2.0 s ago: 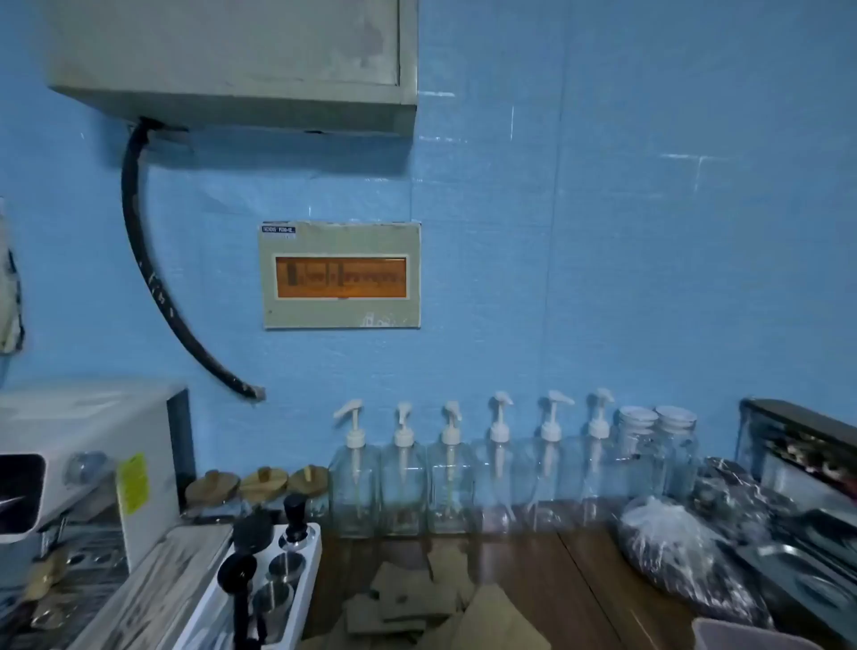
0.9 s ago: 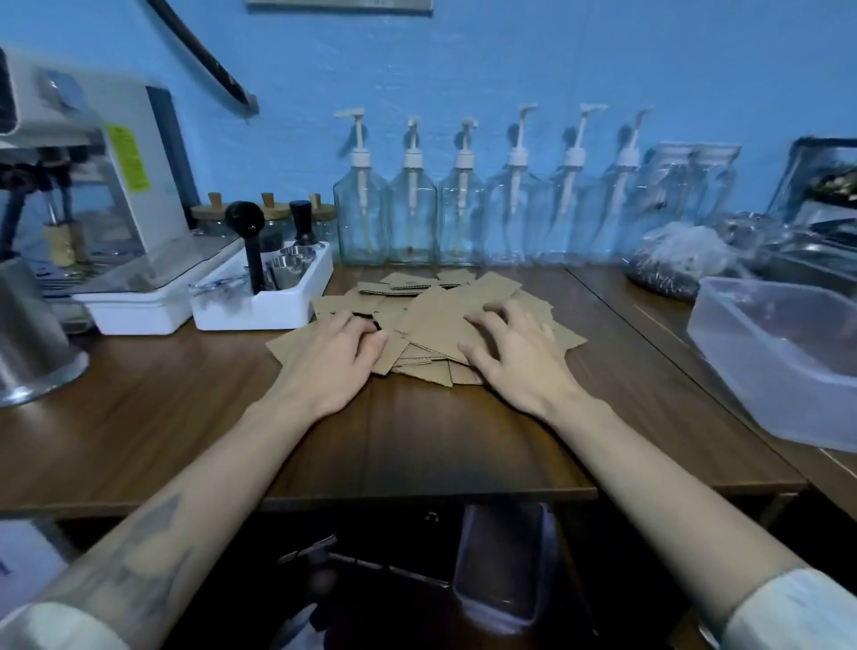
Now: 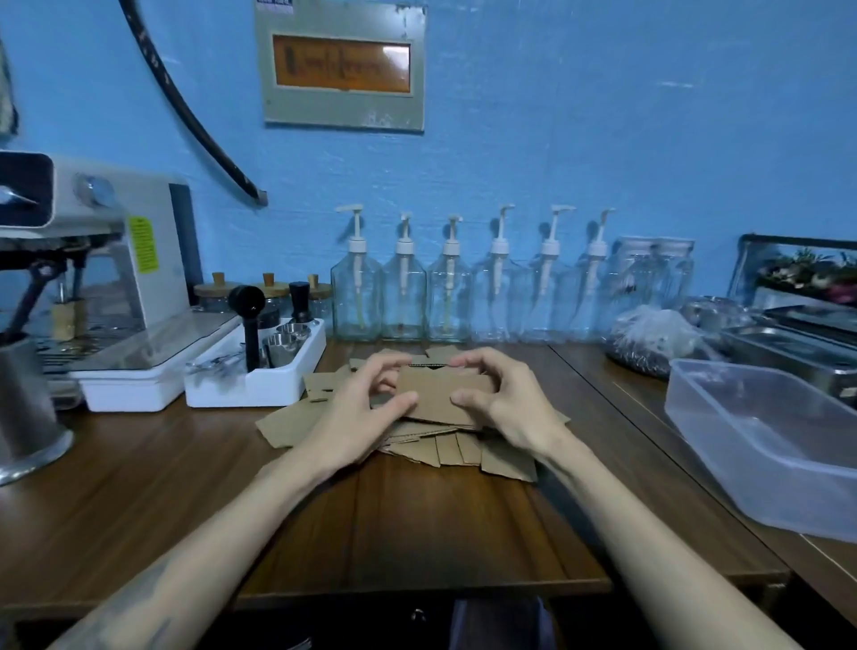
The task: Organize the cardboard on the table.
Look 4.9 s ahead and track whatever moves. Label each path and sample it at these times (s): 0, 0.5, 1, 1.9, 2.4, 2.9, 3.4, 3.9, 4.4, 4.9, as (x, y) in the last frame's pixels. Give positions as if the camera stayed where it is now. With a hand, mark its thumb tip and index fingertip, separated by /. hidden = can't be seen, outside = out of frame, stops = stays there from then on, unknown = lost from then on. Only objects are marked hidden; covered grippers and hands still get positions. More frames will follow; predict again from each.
stack of brown cardboard sleeves: (443, 395) (426, 387) (465, 359) (440, 387) (433, 388) (499, 361) (492, 363) (483, 376) (457, 388) (498, 355)
brown cardboard sleeve: hidden (434, 419) (438, 402) (418, 390) hidden hidden hidden hidden hidden hidden
brown cardboard sleeve: hidden hidden hidden hidden hidden (428, 387) (423, 389) (448, 382) hidden hidden
left hand: (414, 394)/(415, 363) (398, 383)/(401, 362) (415, 394)/(410, 364) (408, 393)/(387, 369) (419, 383)/(414, 363) (434, 389)/(415, 363) (420, 395)/(402, 372) (441, 369)/(422, 355) (445, 373)/(444, 350) (415, 378)/(408, 361)
right hand: (451, 396)/(450, 367) (453, 393)/(465, 383) (488, 369)/(497, 366) (483, 394)/(464, 354) (456, 390)/(451, 359) (525, 365)/(528, 343) (520, 373)/(519, 334) (508, 381)/(489, 344) (476, 385)/(469, 357) (523, 361)/(523, 333)

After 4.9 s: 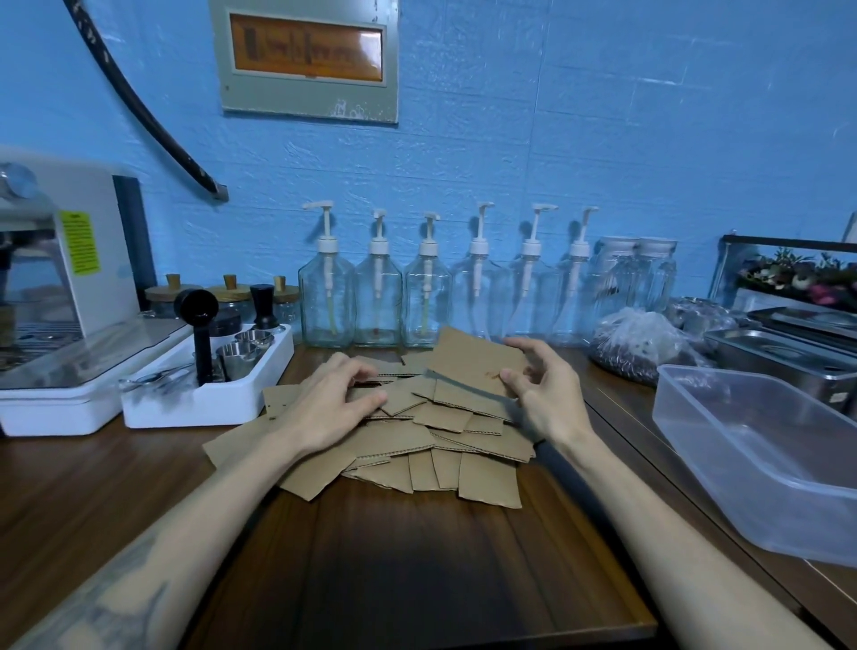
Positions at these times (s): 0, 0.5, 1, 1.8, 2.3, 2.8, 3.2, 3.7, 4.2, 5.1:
stack of brown cardboard sleeves: (478, 362) (475, 367) (465, 370) (468, 374) (428, 384) (428, 393) (435, 382) (426, 388) (427, 388) (434, 398)
brown cardboard sleeve: (392, 395) (384, 393) (353, 378) (397, 386) hidden hidden hidden hidden hidden hidden
brown cardboard sleeve: (319, 469) (319, 469) (319, 469) (319, 469) (319, 469) (319, 469) (319, 469) (265, 495) (261, 463) (376, 392)
left hand: (386, 390)/(380, 371) (403, 406)/(388, 373) (332, 406)/(337, 359) (399, 404)/(404, 361) (410, 382)/(386, 363) (415, 389)/(410, 361) (341, 377)/(347, 366) (290, 484)/(286, 439) (275, 437)/(268, 407) (375, 413)/(377, 363)
right hand: (504, 370)/(504, 340) (500, 374)/(503, 344) (496, 378)/(495, 348) (491, 380)/(485, 349) (471, 392)/(453, 357) (451, 397)/(440, 360) (468, 389)/(462, 352) (460, 394)/(451, 358) (460, 396)/(456, 358) (458, 395)/(445, 357)

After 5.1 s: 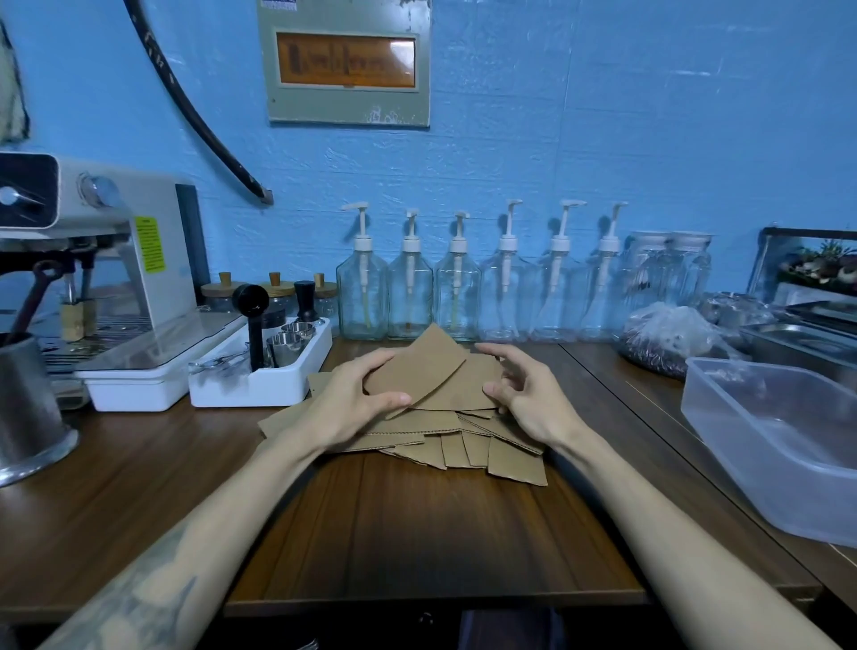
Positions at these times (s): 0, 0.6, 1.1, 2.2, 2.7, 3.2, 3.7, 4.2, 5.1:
stack of brown cardboard sleeves: (465, 385) (440, 391) (442, 385) (475, 367) (472, 370) (455, 387) (436, 393) (430, 392) (467, 368)
brown cardboard sleeve: hidden hidden hidden (391, 383) (362, 360) (418, 389) hidden hidden hidden
left hand: (411, 397)/(413, 350) (434, 386)/(422, 340) (422, 379)/(419, 349) (382, 410)/(380, 359) (363, 339)/(337, 308) (410, 389)/(397, 349) (426, 392)/(423, 361) (419, 391)/(415, 362) (389, 358)/(375, 342)
right hand: (487, 382)/(475, 347) (465, 396)/(460, 349) (469, 385)/(461, 352) (503, 367)/(496, 338) (499, 373)/(492, 342) (483, 385)/(466, 353) (456, 392)/(447, 352) (451, 396)/(440, 357) (495, 374)/(488, 340)

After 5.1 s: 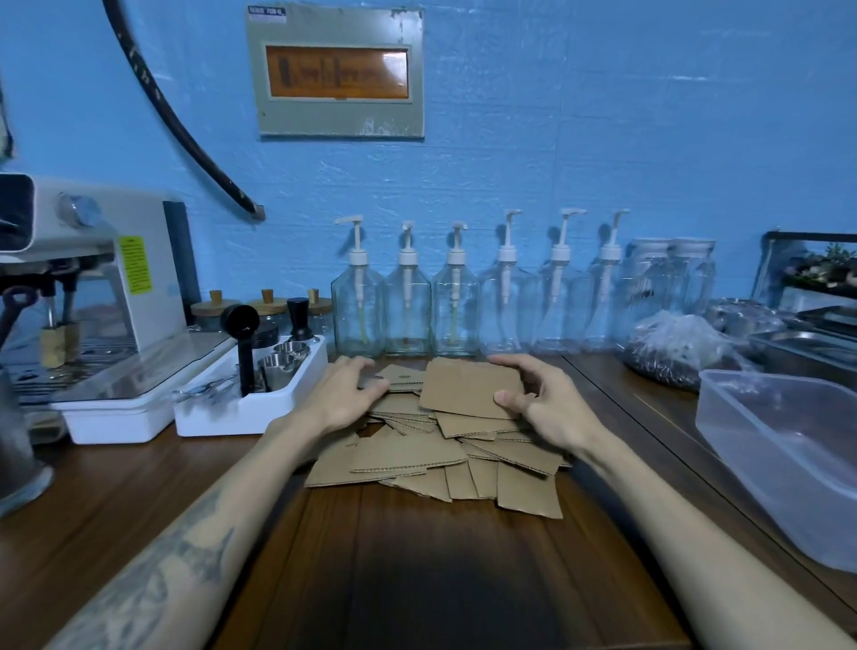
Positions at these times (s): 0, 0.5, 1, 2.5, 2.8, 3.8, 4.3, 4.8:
stack of brown cardboard sleeves: (470, 387) (469, 387) (471, 390) (439, 411) (442, 412) (487, 374) (488, 376) (477, 381)
brown cardboard sleeve: (395, 383) (384, 387) (376, 387) hidden hidden hidden hidden hidden
brown cardboard sleeve: hidden hidden hidden (443, 447) (443, 447) (461, 424) (448, 425) (402, 377)
left hand: (387, 379)/(372, 360) (382, 394)/(366, 375) (347, 402)/(339, 362) (442, 411)/(431, 374) (437, 411)/(435, 360) (438, 415)/(419, 394) (436, 451)/(427, 408) (386, 355)/(367, 333)
right hand: (499, 394)/(491, 358) (495, 393)/(488, 357) (496, 394)/(491, 357) (464, 404)/(445, 367) (455, 408)/(445, 368) (512, 380)/(510, 345) (512, 380)/(512, 347) (498, 385)/(496, 352)

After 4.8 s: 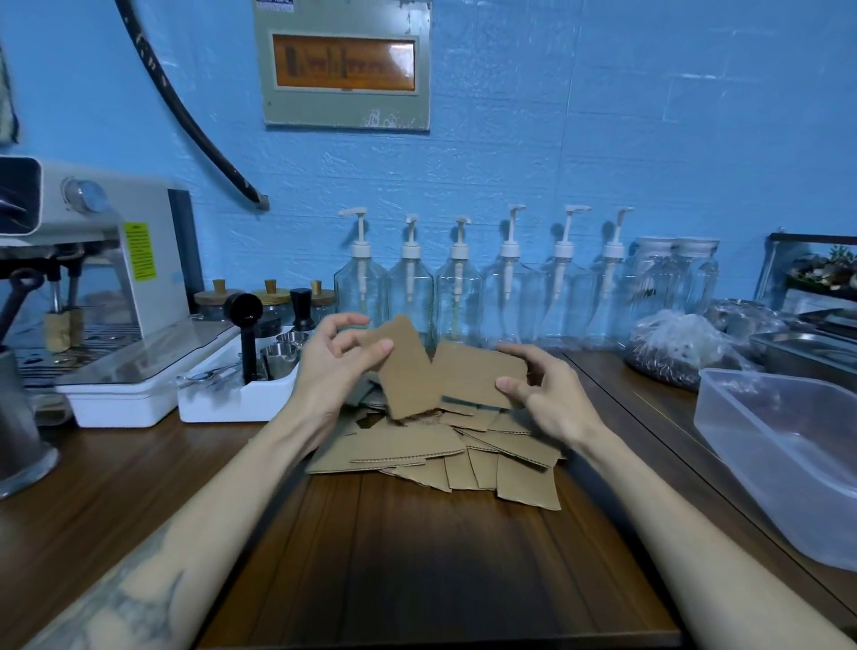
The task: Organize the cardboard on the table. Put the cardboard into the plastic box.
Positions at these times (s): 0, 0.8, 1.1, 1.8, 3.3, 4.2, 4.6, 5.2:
stack of brown cardboard sleeves: (478, 374) (445, 398) (441, 401) (442, 396) (593, 352) (772, 393) (652, 415) (650, 406)
clear plastic box: (785, 457) (785, 457) (785, 457) (785, 457) (785, 457) (807, 493) (701, 477) (701, 471)
left hand: (388, 345)/(369, 323) (437, 397)/(414, 332) (433, 387)/(436, 352) (436, 388)/(432, 351) (521, 394)/(507, 357) (685, 406)/(693, 401) (597, 401)/(597, 384) (602, 400)/(602, 383)
right hand: (498, 379)/(498, 345) (483, 399)/(458, 355) (457, 387)/(449, 352) (459, 395)/(458, 359) (605, 348)/(611, 333) (769, 386)/(787, 370) (643, 406)/(653, 387) (647, 407)/(643, 367)

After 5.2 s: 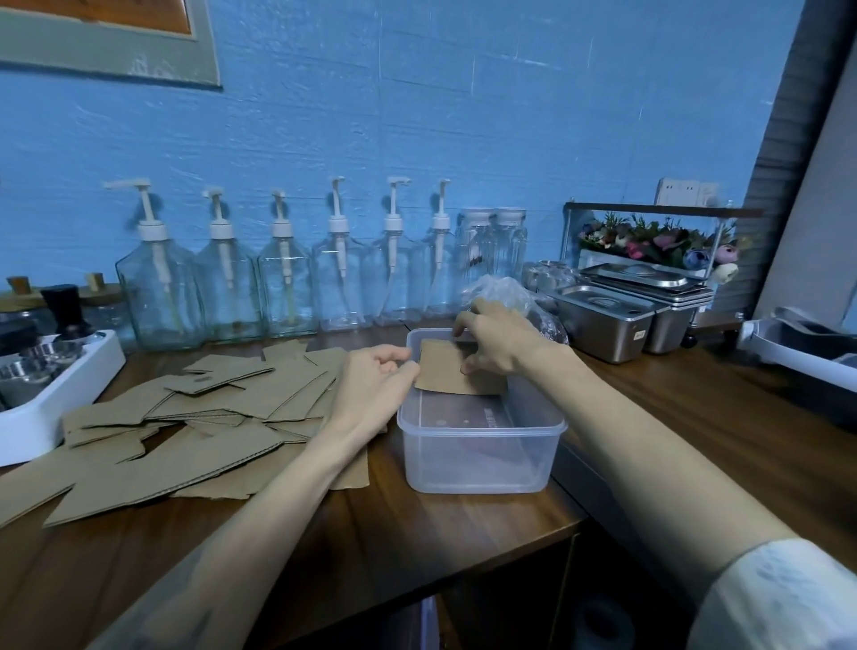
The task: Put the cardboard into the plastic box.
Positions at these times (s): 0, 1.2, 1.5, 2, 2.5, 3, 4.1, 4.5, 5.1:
brown cardboard sleeve: (167, 469) (167, 469) (167, 469) (183, 457) (191, 432) (241, 386) (253, 387) (260, 392) (223, 413)
brown cardboard sleeve: hidden hidden hidden hidden (99, 513) (119, 495) (164, 414) (216, 416) (198, 426)
left hand: (408, 370)/(412, 353) (167, 418)/(169, 392) (192, 459)/(197, 428) (197, 471)/(186, 431) (143, 409)/(159, 434) (163, 498)/(174, 451) (179, 420)/(156, 402) (220, 412)/(171, 377) (207, 407)/(197, 398)
right hand: (460, 368)/(457, 331) (201, 412)/(216, 384) (223, 412)/(235, 389) (218, 443)/(219, 413) (223, 410)/(234, 403) (265, 368)/(280, 362) (264, 389)/(265, 369) (279, 383)/(242, 370) (239, 411)/(231, 383)

